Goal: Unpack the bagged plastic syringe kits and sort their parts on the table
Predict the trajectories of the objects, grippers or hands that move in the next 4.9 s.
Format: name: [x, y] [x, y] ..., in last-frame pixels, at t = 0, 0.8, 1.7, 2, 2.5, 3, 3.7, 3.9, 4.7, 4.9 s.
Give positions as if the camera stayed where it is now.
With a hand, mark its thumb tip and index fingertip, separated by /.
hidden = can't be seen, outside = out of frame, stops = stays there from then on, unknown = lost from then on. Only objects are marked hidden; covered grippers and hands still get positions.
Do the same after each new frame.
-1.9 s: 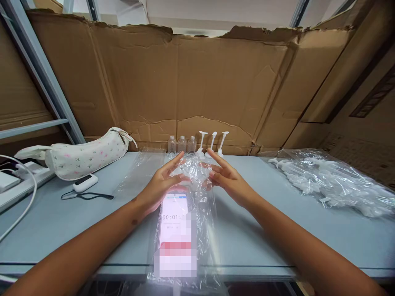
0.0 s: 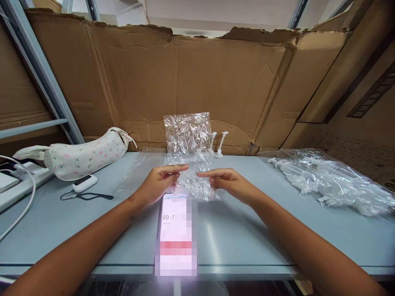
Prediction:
clear plastic bag: [190, 156] [193, 151] [143, 165] [148, 170] [145, 167] stops
clear ribbed syringe barrel: hidden hidden [189, 160] [189, 160] [189, 160] [188, 161] [185, 161] [186, 161] [205, 163] [223, 150]
white syringe plunger: hidden hidden [201, 157] [201, 157] [201, 157] [200, 158] [198, 156] [199, 156] [218, 141] [225, 136]
left hand: [183, 175]/[190, 168] [187, 181]/[190, 165] [130, 168]/[131, 158] [131, 180]/[134, 167] [170, 162]/[170, 157] [179, 164]/[180, 156] [175, 164]/[179, 156] [176, 165]/[180, 156] [203, 171]/[216, 169] [196, 173]/[207, 172]
right hand: [209, 179]/[198, 173] [206, 184]/[195, 169] [208, 174]/[202, 175] [208, 174]/[202, 175] [207, 175]/[201, 177] [206, 176]/[201, 179] [208, 174]/[202, 177] [208, 174]/[202, 177] [214, 170]/[214, 154] [224, 160]/[226, 149]

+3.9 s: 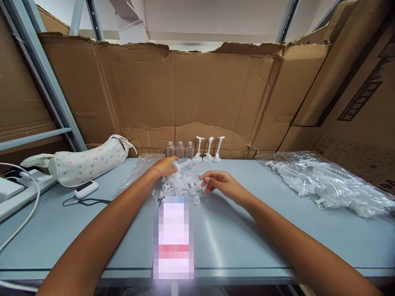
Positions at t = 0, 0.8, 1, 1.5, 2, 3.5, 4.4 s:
clear ribbed syringe barrel: [184, 165] [201, 167] [218, 155] [209, 168] [208, 171] [204, 173] [208, 170]
white syringe plunger: [196, 160] [214, 146] [219, 141] [233, 167] [231, 168] [236, 173] [237, 170]
left hand: [175, 170]/[178, 161] [199, 175]/[211, 173] [193, 177]/[204, 176] [185, 174]/[184, 172] [186, 174]/[182, 179] [185, 168]/[184, 179] [192, 174]/[191, 170]
right hand: [205, 177]/[200, 181] [210, 173]/[210, 158] [219, 164]/[222, 153] [222, 160]/[205, 165] [221, 161]/[206, 168] [218, 173]/[207, 168] [221, 166]/[210, 165]

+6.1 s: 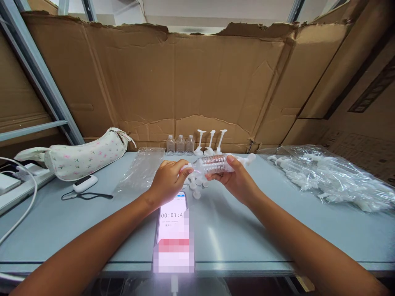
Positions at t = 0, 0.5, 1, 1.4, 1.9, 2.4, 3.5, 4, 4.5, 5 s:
clear ribbed syringe barrel: [212, 164] [211, 164] [214, 163] [210, 163] [201, 168] [199, 169] [165, 144] [168, 142] stops
white syringe plunger: [242, 160] [239, 161] [243, 159] [238, 160] [226, 163] [224, 164] [242, 155] [239, 152] [239, 151] [237, 146]
left hand: [192, 167]/[188, 174] [191, 171]/[190, 167] [191, 174]/[189, 170] [193, 177]/[193, 158] [195, 177]/[198, 162] [196, 178]/[197, 163] [166, 146]/[167, 135] [170, 144]/[170, 135] [172, 145]/[170, 133] [171, 145]/[162, 137]
right hand: [227, 156]/[210, 161] [225, 155]/[210, 162] [227, 153]/[213, 159] [224, 155]/[211, 160] [221, 155]/[208, 162] [218, 158]/[211, 164] [239, 154]/[241, 159] [239, 156]/[240, 160] [236, 159]/[237, 162] [237, 154]/[239, 153]

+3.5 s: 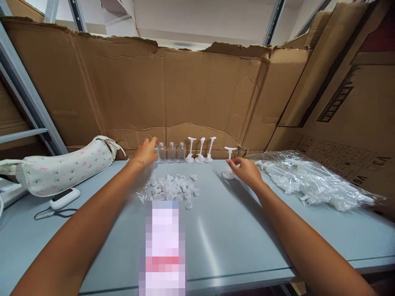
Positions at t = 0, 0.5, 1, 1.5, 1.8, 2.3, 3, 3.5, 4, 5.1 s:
white syringe plunger: [229, 164] [227, 160] [227, 158] [225, 154] [225, 150] [221, 150] stops
clear plastic bag: hidden hidden hidden hidden hidden hidden [294, 169] [286, 165] [227, 148] [185, 190]
clear syringe with white plunger: hidden hidden hidden hidden hidden hidden hidden hidden [230, 159] [194, 194]
left hand: [157, 155]/[158, 143] [161, 152]/[161, 143] [163, 153]/[161, 141] [162, 153]/[153, 145] [163, 153]/[155, 144] [148, 165]/[153, 160] [158, 185]/[164, 185] [158, 184]/[160, 186] [166, 187]/[171, 181] [164, 189]/[176, 190]
right hand: [228, 161]/[230, 166] [228, 163]/[229, 167] [226, 166]/[227, 168] [226, 161]/[228, 159] [222, 159]/[224, 157] [241, 159]/[242, 155] [285, 169]/[285, 169] [297, 159]/[296, 161] [256, 137]/[253, 143] [215, 168]/[212, 172]

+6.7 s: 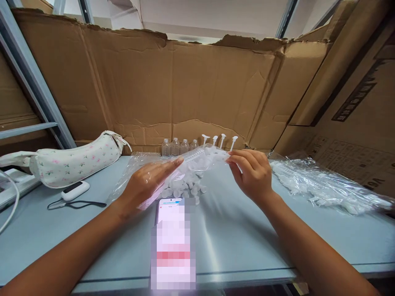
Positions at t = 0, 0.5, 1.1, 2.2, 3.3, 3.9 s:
clear plastic bag: [188, 167] [188, 164] [206, 164] [232, 154] [250, 143] [267, 142]
clear syringe with white plunger: [199, 156] [195, 153] [195, 161] [174, 167] [185, 156] [189, 156]
left hand: [162, 177]/[181, 160] [170, 177]/[177, 154] [166, 174]/[174, 166] [151, 169]/[157, 163] [167, 158]/[171, 156] [177, 157]/[177, 156]
right hand: [231, 162]/[227, 163] [232, 152]/[212, 153] [234, 152]/[230, 151] [261, 139]/[251, 136] [273, 147]/[266, 131] [280, 141]/[272, 131]

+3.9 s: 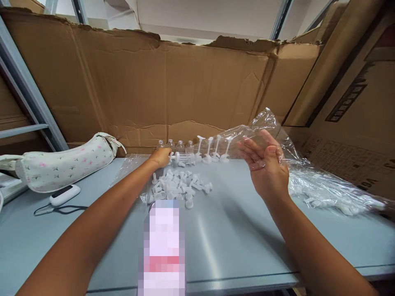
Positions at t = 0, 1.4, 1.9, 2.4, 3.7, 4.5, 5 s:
clear plastic bag: [259, 144] [255, 149] [207, 195] [195, 224] [199, 222] [188, 183] [190, 167]
clear syringe with white plunger: [184, 158] [182, 163] [180, 164] [176, 165] hidden hidden hidden
left hand: [171, 159]/[172, 157] [171, 158]/[174, 156] [187, 160]/[191, 150] [180, 195]/[179, 165] [169, 178]/[163, 156] [176, 189]/[179, 170] [183, 211]/[187, 175]
right hand: [271, 143]/[264, 133] [261, 144]/[251, 138] [221, 164]/[214, 157] [205, 181]/[210, 159] [203, 191]/[192, 180] [203, 193]/[191, 179] [207, 179]/[200, 169]

